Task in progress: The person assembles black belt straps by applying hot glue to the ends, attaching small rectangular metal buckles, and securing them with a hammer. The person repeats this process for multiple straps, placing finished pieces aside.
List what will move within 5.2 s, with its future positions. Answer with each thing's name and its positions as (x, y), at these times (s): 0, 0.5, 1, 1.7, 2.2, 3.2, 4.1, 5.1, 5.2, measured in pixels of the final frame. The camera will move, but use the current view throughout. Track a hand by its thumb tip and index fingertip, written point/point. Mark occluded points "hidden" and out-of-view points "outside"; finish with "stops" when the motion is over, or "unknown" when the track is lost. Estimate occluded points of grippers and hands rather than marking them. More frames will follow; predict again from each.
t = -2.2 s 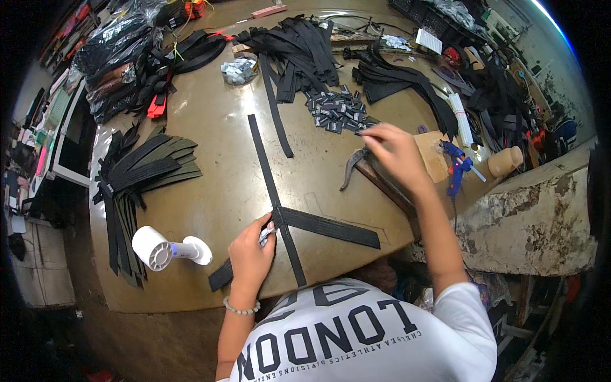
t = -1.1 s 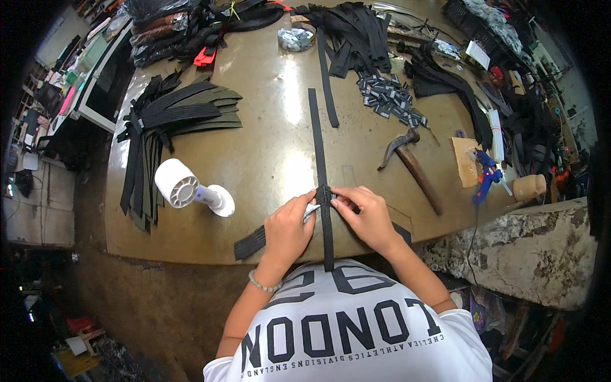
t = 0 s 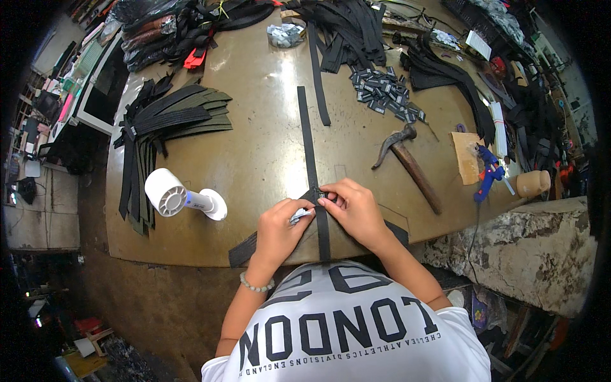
wooden-handled hammer: (411, 164) (411, 164) (411, 164) (407, 158) (343, 213) (435, 162) stops
black Y-shaped strap assembly: (317, 195) (315, 198) (319, 194) (316, 197) (314, 197) (324, 194) (312, 183) (314, 191) (315, 190)
bundle of white labels: (301, 215) (299, 205) (309, 209) (295, 222) (294, 220) (306, 213) (295, 198) (307, 200) (307, 200)
left hand: (313, 215)/(307, 207) (318, 205)/(302, 195) (318, 208)/(315, 184) (299, 219)/(297, 199) (300, 218)/(294, 202) (325, 207)/(318, 195) (304, 194)/(300, 187) (302, 203)/(311, 187) (305, 201)/(312, 186)
right hand: (323, 201)/(323, 188) (311, 179)/(311, 170) (331, 193)/(328, 179) (408, 173)/(422, 166) (345, 227)/(359, 223) (323, 199)/(333, 202) (322, 197)/(308, 167) (337, 268)/(334, 262) (345, 244)/(339, 229)

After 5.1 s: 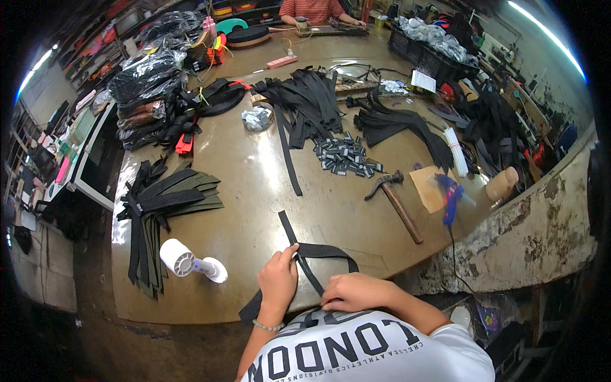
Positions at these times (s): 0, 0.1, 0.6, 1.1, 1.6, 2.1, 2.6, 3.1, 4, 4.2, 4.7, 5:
blue hot glue gun: (450, 194) (450, 194) (450, 194) (360, 204) (324, 222) (373, 208) (445, 195) stops
bundle of white labels: (294, 259) (294, 259) (292, 258) (293, 266) (295, 265) (287, 264) (287, 272) (295, 276) (284, 273) (278, 274) (289, 276) (289, 275)
small white printed label: hidden hidden hidden hidden hidden hidden hidden hidden hidden (307, 283) (313, 255) (314, 265)
left hand: (290, 262)/(295, 248) (292, 260)/(296, 247) (291, 260)/(295, 246) (293, 271)/(292, 252) (293, 270)/(293, 249) (287, 264)/(285, 248) (269, 244)/(290, 238) (297, 259)/(301, 244) (277, 249)/(280, 234) (266, 251)/(272, 234) (306, 269)/(307, 263) (306, 266)/(307, 262)
right hand: (330, 310)/(326, 307) (333, 289)/(325, 277) (429, 246)/(437, 232) (365, 211)/(370, 191) (323, 233)/(331, 215) (381, 215)/(385, 208) (360, 254)/(363, 241) (305, 249)/(305, 235) (308, 295)/(308, 291) (314, 285)/(315, 282) (314, 266)/(310, 267) (319, 263)/(315, 259)

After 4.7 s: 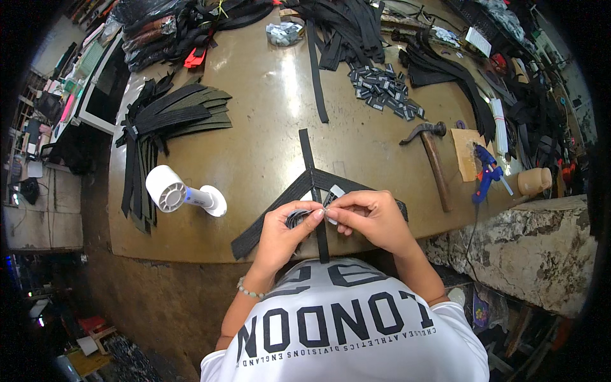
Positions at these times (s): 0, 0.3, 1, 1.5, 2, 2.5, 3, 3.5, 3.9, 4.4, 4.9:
wooden-handled hammer: (433, 160) (433, 160) (433, 160) (433, 160) (433, 160) (433, 160) (433, 160) (430, 149) (332, 189) (415, 177) (429, 174)
black Y-shaped strap assembly: (312, 178) (312, 178) (312, 178) (312, 178) (313, 179) (315, 180) (317, 177) (314, 175) (313, 180) (325, 185) (60, 76)
bundle of white labels: (298, 218) (299, 217) (297, 216) (293, 190) (295, 191) (297, 189) (302, 189) (298, 191) (295, 193) (308, 191) (48, 101)
small white printed label: (331, 198) (330, 211) (326, 207) (309, 182) (310, 178) (310, 178) (309, 180) (306, 183) (304, 186) hidden hidden
left hand: (320, 214)/(321, 205) (321, 210)/(322, 204) (318, 209)/(318, 204) (304, 186)/(296, 186) (305, 185)/(298, 183) (306, 185)/(300, 181) (311, 185)/(305, 176) (316, 188)/(311, 168) (294, 194)/(294, 174) (315, 192)/(310, 181) (67, 87)/(68, 83)
right hand: (330, 213)/(325, 213) (337, 210)/(333, 203) (334, 207)/(328, 204) (312, 180)/(318, 177) (324, 177)/(336, 171) (328, 183)/(320, 174) (322, 164)/(315, 160) (424, 154)/(438, 143) (346, 196)/(359, 196) (416, 182)/(421, 184) (430, 177)/(438, 178)

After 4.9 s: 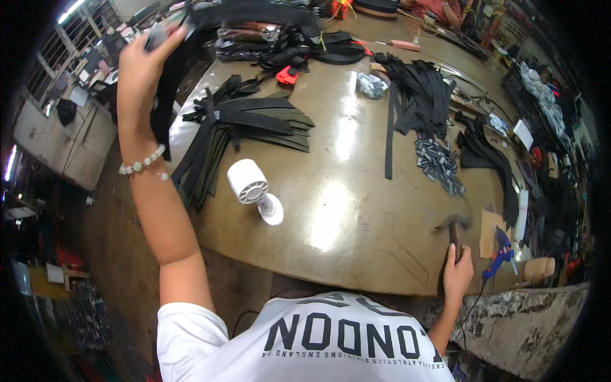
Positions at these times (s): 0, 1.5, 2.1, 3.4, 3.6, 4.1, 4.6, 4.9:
black Y-shaped strap assembly: (191, 24) (218, 108) stops
narrow black strap: (390, 134) (371, 209) (364, 202) stops
bundle of white labels: (156, 38) (340, 280) (336, 294) (327, 290) (326, 290) (327, 294) (327, 288) (326, 287)
left hand: (185, 38)/(181, 36) (351, 280)/(346, 274) (345, 292)/(347, 283) (339, 292)/(340, 285) (338, 291)/(340, 285) (335, 295)/(344, 282) (339, 292)/(343, 279) (338, 290)/(339, 279)
right hand: (453, 247)/(459, 250) (379, 161)/(379, 161) (368, 141)/(376, 135) (348, 219)/(353, 197) (348, 220)/(353, 198) (348, 227)/(357, 202) (477, 254)/(490, 249) (498, 248)/(511, 248)

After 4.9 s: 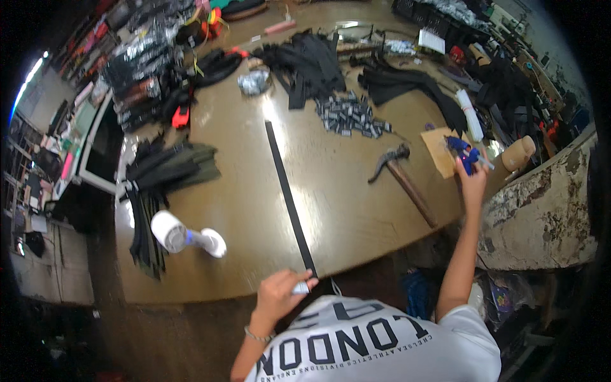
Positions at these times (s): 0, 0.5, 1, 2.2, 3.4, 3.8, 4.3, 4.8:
blue hot glue gun: (464, 153) (350, 193) (330, 196) (468, 163) stops
wide black V-shaped strap: hidden hidden hidden (433, 80) (296, 209) stops
bundle of white labels: (301, 287) (305, 287) (307, 289) (297, 291) (306, 289) (307, 290) (304, 288) (289, 237)
left hand: (314, 284)/(309, 274) (318, 283)/(312, 273) (319, 284)/(313, 276) (314, 286)/(307, 279) (319, 283)/(313, 275) (319, 284)/(313, 276) (309, 282)/(308, 272) (287, 240)/(292, 211)
right hand: (462, 159)/(476, 152) (355, 203)/(361, 181) (326, 208)/(332, 185) (434, 90)/(438, 99) (304, 207)/(298, 198) (306, 212)/(305, 202) (308, 219)/(297, 206) (305, 217)/(310, 208)

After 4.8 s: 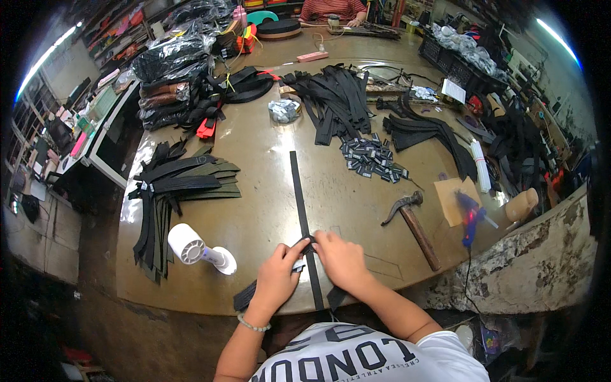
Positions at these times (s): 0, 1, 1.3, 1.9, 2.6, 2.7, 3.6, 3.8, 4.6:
blue hot glue gun: (472, 214) (349, 217) (336, 217) (343, 249) (475, 212) stops
wide black V-shaped strap: (308, 243) (309, 242) (310, 242) (309, 242) (307, 249) (307, 250) (313, 258) stops
bundle of white labels: (299, 265) (297, 264) (299, 264) (298, 264) (292, 271) (292, 271) (295, 288) (288, 289) (292, 268)
small black tag: hidden hidden hidden hidden hidden hidden (316, 272) (311, 275) (307, 262)
left hand: (296, 268)/(306, 242) (302, 257)/(299, 244) (303, 256)/(300, 244) (302, 256)/(300, 243) (299, 263)/(298, 249) (299, 264)/(297, 251) (314, 280)/(309, 275) (306, 281)/(303, 279) (308, 264)/(295, 263)
right hand: (317, 249)/(323, 242) (351, 227)/(360, 206) (332, 227)/(346, 203) (340, 259)/(352, 239) (430, 196)/(431, 195) (387, 181)/(387, 177) (320, 277)/(313, 268) (320, 275)/(315, 268) (333, 270)/(331, 262)

